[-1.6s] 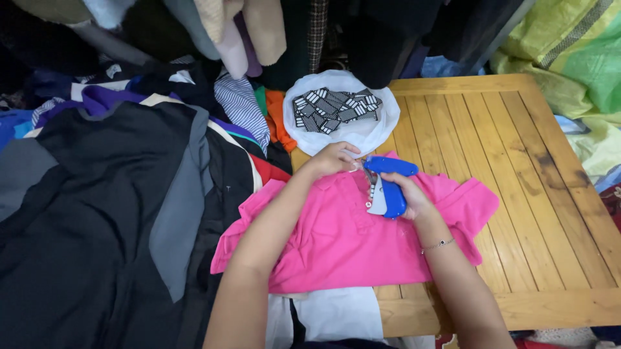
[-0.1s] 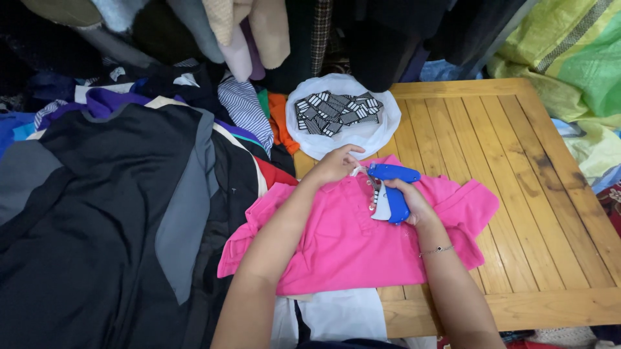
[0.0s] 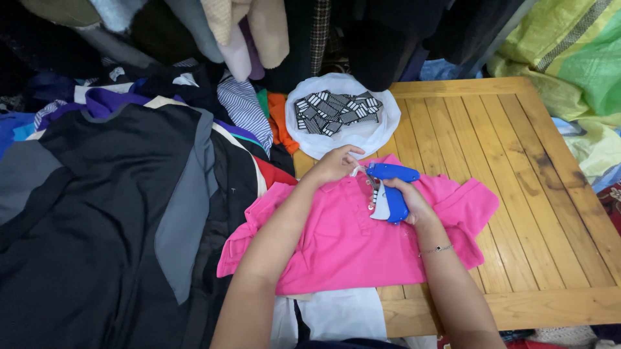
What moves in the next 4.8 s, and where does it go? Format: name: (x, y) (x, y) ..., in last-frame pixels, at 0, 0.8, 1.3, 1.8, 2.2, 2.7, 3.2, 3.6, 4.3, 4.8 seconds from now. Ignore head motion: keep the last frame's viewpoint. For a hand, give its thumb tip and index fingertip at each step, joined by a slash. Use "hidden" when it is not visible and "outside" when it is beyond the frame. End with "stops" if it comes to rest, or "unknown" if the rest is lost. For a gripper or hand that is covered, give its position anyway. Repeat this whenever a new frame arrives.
blue tagging gun: (391, 190) (392, 183) (383, 171) (380, 171) (382, 174) stops
black-and-white striped tag: (374, 193) (374, 180) (366, 166) (360, 162) (362, 164) (364, 165) (364, 165) (363, 162) stops
left hand: (352, 168)/(363, 153) (365, 163)/(361, 143) (360, 152)/(350, 138) (355, 157)/(351, 136) (358, 159)/(355, 142) (360, 161)/(353, 170) (361, 160)/(355, 170) (359, 157)/(355, 160) (354, 151)/(347, 134) (348, 149)/(341, 135)
right hand: (383, 182)/(380, 183) (386, 172)/(381, 176) (375, 163)/(372, 163) (369, 165)/(377, 164) (369, 163)/(367, 163) (372, 166)/(373, 171) (373, 167)/(370, 180) stops

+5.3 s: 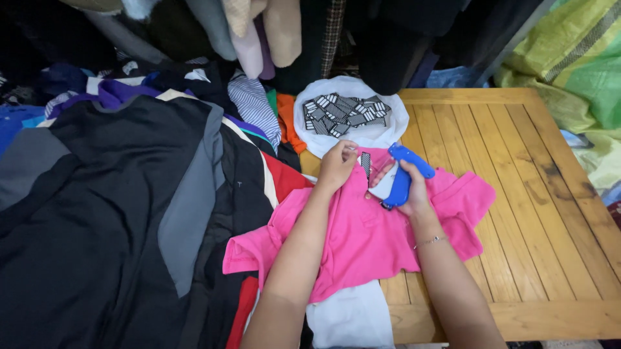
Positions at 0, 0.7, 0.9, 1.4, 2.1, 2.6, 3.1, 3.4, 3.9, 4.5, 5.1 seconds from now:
pink polo shirt: (361, 233) (365, 229) (365, 227) (369, 228) (390, 246) (393, 231) (389, 238) stops
blue tagging gun: (402, 175) (342, 98) (336, 113) (344, 122) stops
black-and-white striped tag: (365, 165) (368, 160) (367, 159) (370, 164) (399, 190) (397, 172) (391, 178) (387, 174) stops
left hand: (356, 154)/(357, 147) (357, 153)/(359, 147) (356, 153)/(358, 147) (344, 154)/(350, 146) (360, 186)/(352, 175) (361, 163)/(366, 136) (382, 201)/(389, 198) (382, 201)/(383, 201) (383, 197)/(384, 194) (378, 202)/(377, 200) (386, 203)/(390, 188)
right hand: (395, 158)/(380, 168) (347, 112)/(349, 89) (339, 126)/(343, 102) (400, 143)/(404, 139) (428, 176)/(434, 169) (439, 152)/(444, 145) (400, 201)/(400, 196) (401, 203)/(389, 189) (401, 205)/(396, 195) (395, 201)/(397, 197) (393, 200)/(393, 196)

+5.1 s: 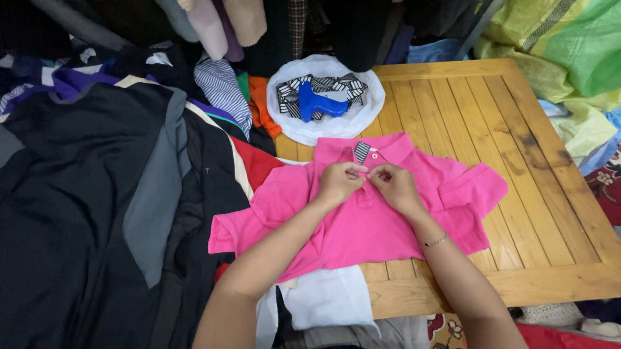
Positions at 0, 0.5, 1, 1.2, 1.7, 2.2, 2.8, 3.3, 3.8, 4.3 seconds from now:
left hand: (362, 181)/(365, 167) (363, 181)/(364, 163) (359, 176)/(348, 144) (364, 180)/(343, 141) (367, 182)/(345, 141) (368, 181)/(344, 142) (368, 183)/(347, 142) (366, 181)/(353, 145) (356, 166)/(357, 161) (355, 158)/(350, 162)
right hand: (370, 178)/(369, 174) (371, 177)/(368, 172) (370, 175)/(368, 169) (370, 174)/(370, 170) (367, 176)/(369, 173) (373, 173)/(372, 170) (373, 176)/(386, 167) (373, 176)/(387, 174) (374, 167)/(374, 160) (368, 163)/(369, 158)

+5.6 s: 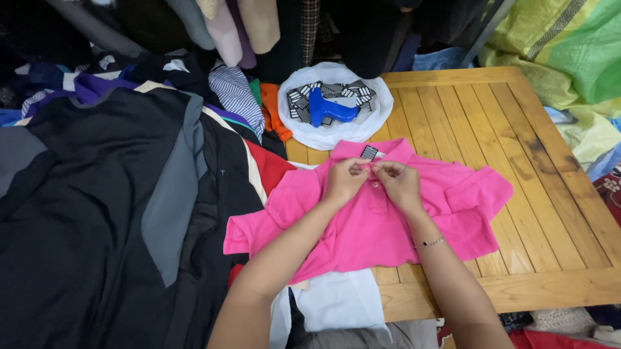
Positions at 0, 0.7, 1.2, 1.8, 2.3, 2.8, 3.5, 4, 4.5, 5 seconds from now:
black-and-white striped tag: (369, 153) (368, 153) (368, 153) (369, 153) (369, 153) (368, 153) (368, 153) (370, 151) (371, 151) (381, 155)
left hand: (368, 169)/(369, 157) (366, 168)/(366, 154) (366, 168)/(368, 158) (361, 165)/(362, 155) (368, 172)/(366, 155) (368, 171)/(367, 156) (371, 173)/(369, 160) (374, 175)/(378, 160) (352, 163)/(357, 154) (349, 181)/(338, 175)
right hand: (374, 170)/(374, 163) (375, 172)/(373, 166) (375, 173)/(375, 164) (364, 177)/(369, 165) (372, 174)/(372, 168) (375, 174)/(372, 166) (377, 173)/(394, 156) (378, 174)/(402, 149) (407, 161)/(409, 149) (424, 174)/(434, 165)

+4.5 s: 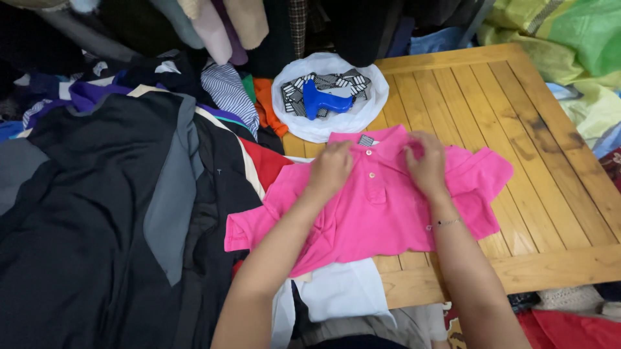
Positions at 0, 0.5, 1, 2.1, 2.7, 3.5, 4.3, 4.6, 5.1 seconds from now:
pink polo shirt: (374, 210) (380, 211) (447, 217) (456, 168) (462, 112) (461, 114) (486, 112) (467, 127) (489, 139)
black-and-white striped tag: (366, 141) (376, 143) (451, 147) (480, 88) (474, 35) (466, 47) stops
left hand: (349, 154)/(353, 144) (348, 172)/(337, 167) (428, 174)/(421, 165) (423, 81)/(417, 79) (424, 60)/(411, 39) (452, 177)/(446, 164) (487, 158)/(493, 156) (475, 165)/(483, 161) (485, 205)/(498, 181)
right hand: (405, 149)/(406, 136) (424, 160)/(434, 151) (505, 160)/(509, 158) (549, 88)/(553, 81) (521, 42)/(558, 12) (575, 130)/(578, 127) outside/(612, 67) (561, 119)/(565, 109) (619, 162)/outside

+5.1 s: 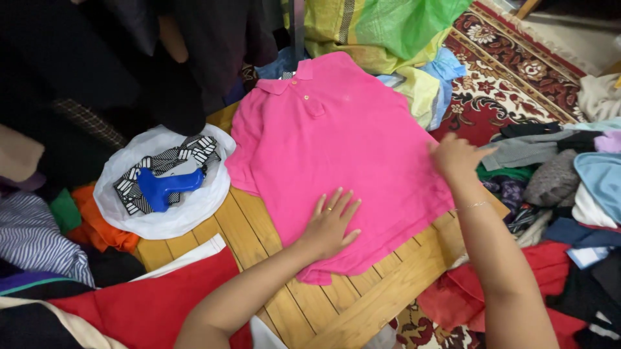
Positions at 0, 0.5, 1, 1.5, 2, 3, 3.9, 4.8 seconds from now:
pink polo shirt: (340, 160) (340, 167) (340, 159) (338, 156) (338, 156) (347, 175) (349, 174) (353, 176)
left hand: (358, 232)/(359, 202) (348, 291)/(355, 245) (336, 272)/(346, 259) (339, 269)/(336, 263) (341, 264)/(337, 260) (246, 142)/(235, 131) (232, 132)/(224, 115) (282, 117)/(277, 97)
right hand: (441, 142)/(452, 140) (402, 183)/(418, 159) (382, 185)/(410, 163) (383, 183)/(412, 161) (380, 183)/(414, 161) (352, 145)/(357, 121) (307, 145)/(312, 123) (324, 108)/(332, 88)

